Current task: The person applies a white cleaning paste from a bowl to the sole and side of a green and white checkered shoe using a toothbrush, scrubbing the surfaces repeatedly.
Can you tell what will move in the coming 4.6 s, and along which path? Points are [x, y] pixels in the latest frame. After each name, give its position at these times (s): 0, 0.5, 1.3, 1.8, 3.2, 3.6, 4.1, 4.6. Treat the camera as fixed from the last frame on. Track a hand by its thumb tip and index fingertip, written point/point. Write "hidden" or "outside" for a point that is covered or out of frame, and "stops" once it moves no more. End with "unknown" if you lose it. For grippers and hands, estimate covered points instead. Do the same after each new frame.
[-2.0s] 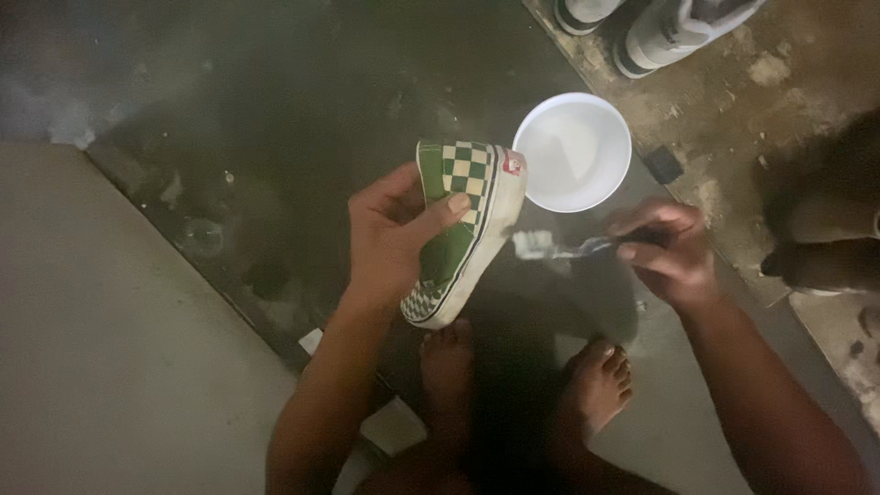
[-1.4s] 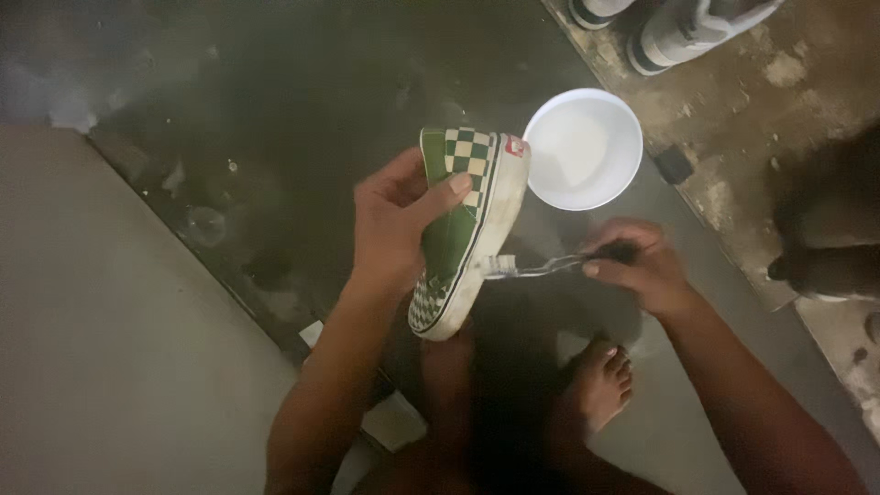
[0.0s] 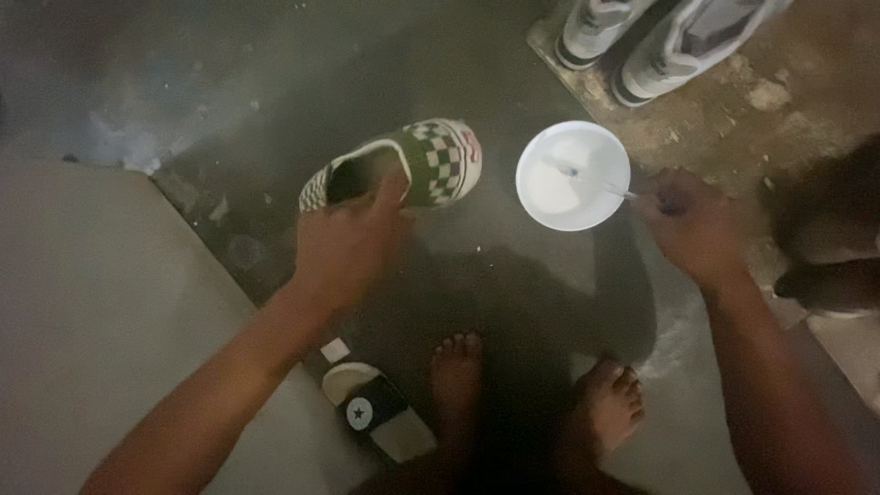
green and white checkered shoe: [392, 170] [435, 159] [440, 201] [463, 212] [474, 235] [486, 247] [486, 250] [481, 244]
toothbrush: [616, 190] [605, 214] [597, 262] [584, 258] [582, 255] [589, 223] [584, 232] [581, 254]
left hand: [403, 212]/[399, 167] [418, 185]/[401, 179] [423, 176]/[420, 138] [456, 196]/[444, 139] [467, 221]/[470, 161] [480, 237]/[487, 173] [481, 247]/[488, 175] [479, 232]/[479, 165]
right hand: [635, 198]/[646, 194] [614, 211]/[626, 213] [638, 276]/[638, 275] [613, 265]/[621, 265] [617, 264]/[616, 266] [624, 244]/[633, 236] [617, 248]/[624, 252] [614, 258]/[628, 254]

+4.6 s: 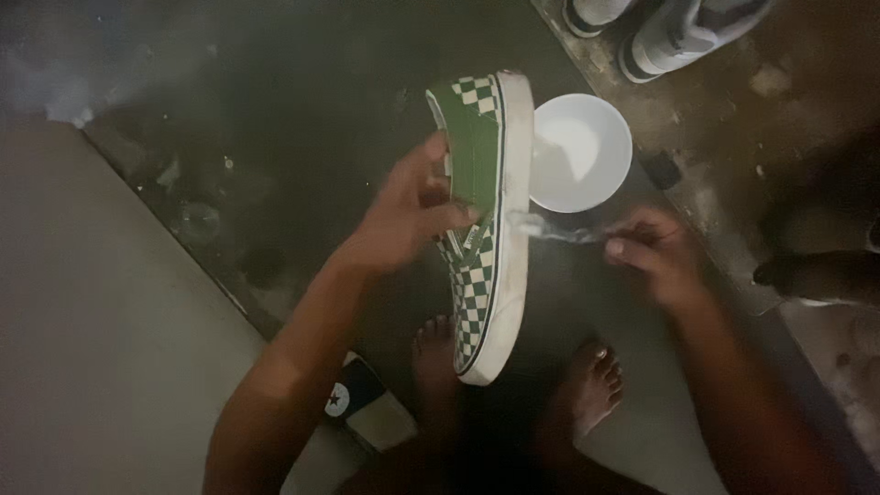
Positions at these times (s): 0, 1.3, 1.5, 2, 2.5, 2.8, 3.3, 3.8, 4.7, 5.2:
green and white checkered shoe: [487, 224] [435, 193] [434, 194] [428, 186] [455, 202] [460, 206] [457, 206] [444, 202] stops
toothbrush: [577, 235] [569, 292] [573, 293] [574, 297] [588, 253] [593, 205] [591, 263] [593, 283] [589, 301] [591, 280]
left hand: [487, 211]/[487, 134] [404, 147]/[399, 108] [395, 149]/[394, 115] [382, 154]/[351, 151] [425, 174]/[428, 142] [429, 155]/[423, 135] [421, 172]/[422, 161] [407, 199]/[410, 171] [403, 174]/[365, 171] [403, 172]/[403, 156]
right hand: [613, 241]/[626, 237] [599, 277]/[598, 263] [602, 282]/[603, 267] [616, 286]/[612, 275] [630, 250]/[622, 251] [635, 223]/[634, 215] [629, 259]/[625, 242] [629, 274]/[630, 255] [621, 286]/[619, 270] [631, 271]/[621, 263]

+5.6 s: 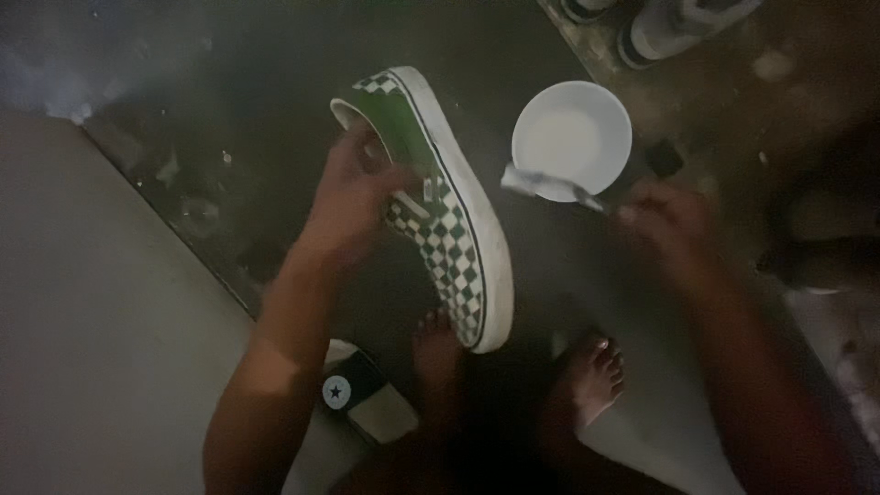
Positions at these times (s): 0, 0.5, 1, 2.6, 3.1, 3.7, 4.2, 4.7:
green and white checkered shoe: [437, 206] [462, 175] [532, 169] outside outside outside hidden hidden
green and white checkered shoe: hidden hidden hidden outside outside outside [411, 160] [400, 206]
toothbrush: [577, 194] [594, 158] [587, 171] stops
left hand: [418, 166]/[411, 114] [436, 220]/[436, 213] [529, 266]/[527, 262] unknown
right hand: [622, 216]/[630, 226] [620, 183]/[617, 172] [636, 338]/[614, 279] outside outside outside [475, 295]/[476, 255] [637, 196]/[644, 192]

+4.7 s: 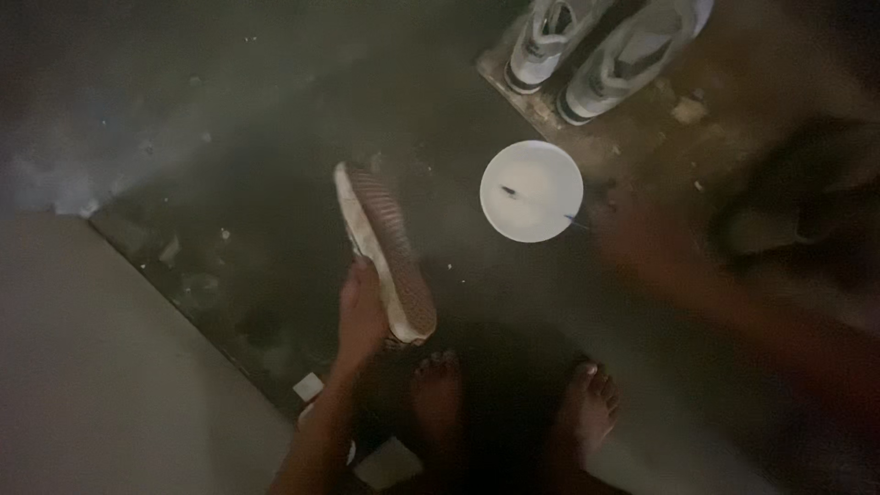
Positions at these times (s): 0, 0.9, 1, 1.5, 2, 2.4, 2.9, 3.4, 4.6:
green and white checkered shoe: [385, 254] [424, 270] [427, 265] [432, 249] [456, 263] [455, 266] [445, 259] [430, 261] [469, 256]
toothbrush: [547, 208] [556, 208] [556, 212] [565, 213] [509, 217] [505, 238] [500, 253] [577, 198] [506, 245]
left hand: [366, 269]/[387, 266] [378, 274]/[397, 289] [384, 270]/[400, 286] [396, 266]/[427, 261] [416, 272]/[438, 274] [402, 282]/[417, 287] [399, 281]/[430, 278] [388, 281]/[411, 284] [423, 268]/[447, 276]
right hand: [593, 224]/[599, 219] [578, 214]/[584, 216] [579, 219]/[581, 213] [594, 223]/[594, 226] [539, 231]/[536, 230] [534, 250]/[533, 244] [531, 258]/[532, 257] [595, 215]/[606, 209] [535, 253]/[533, 245]

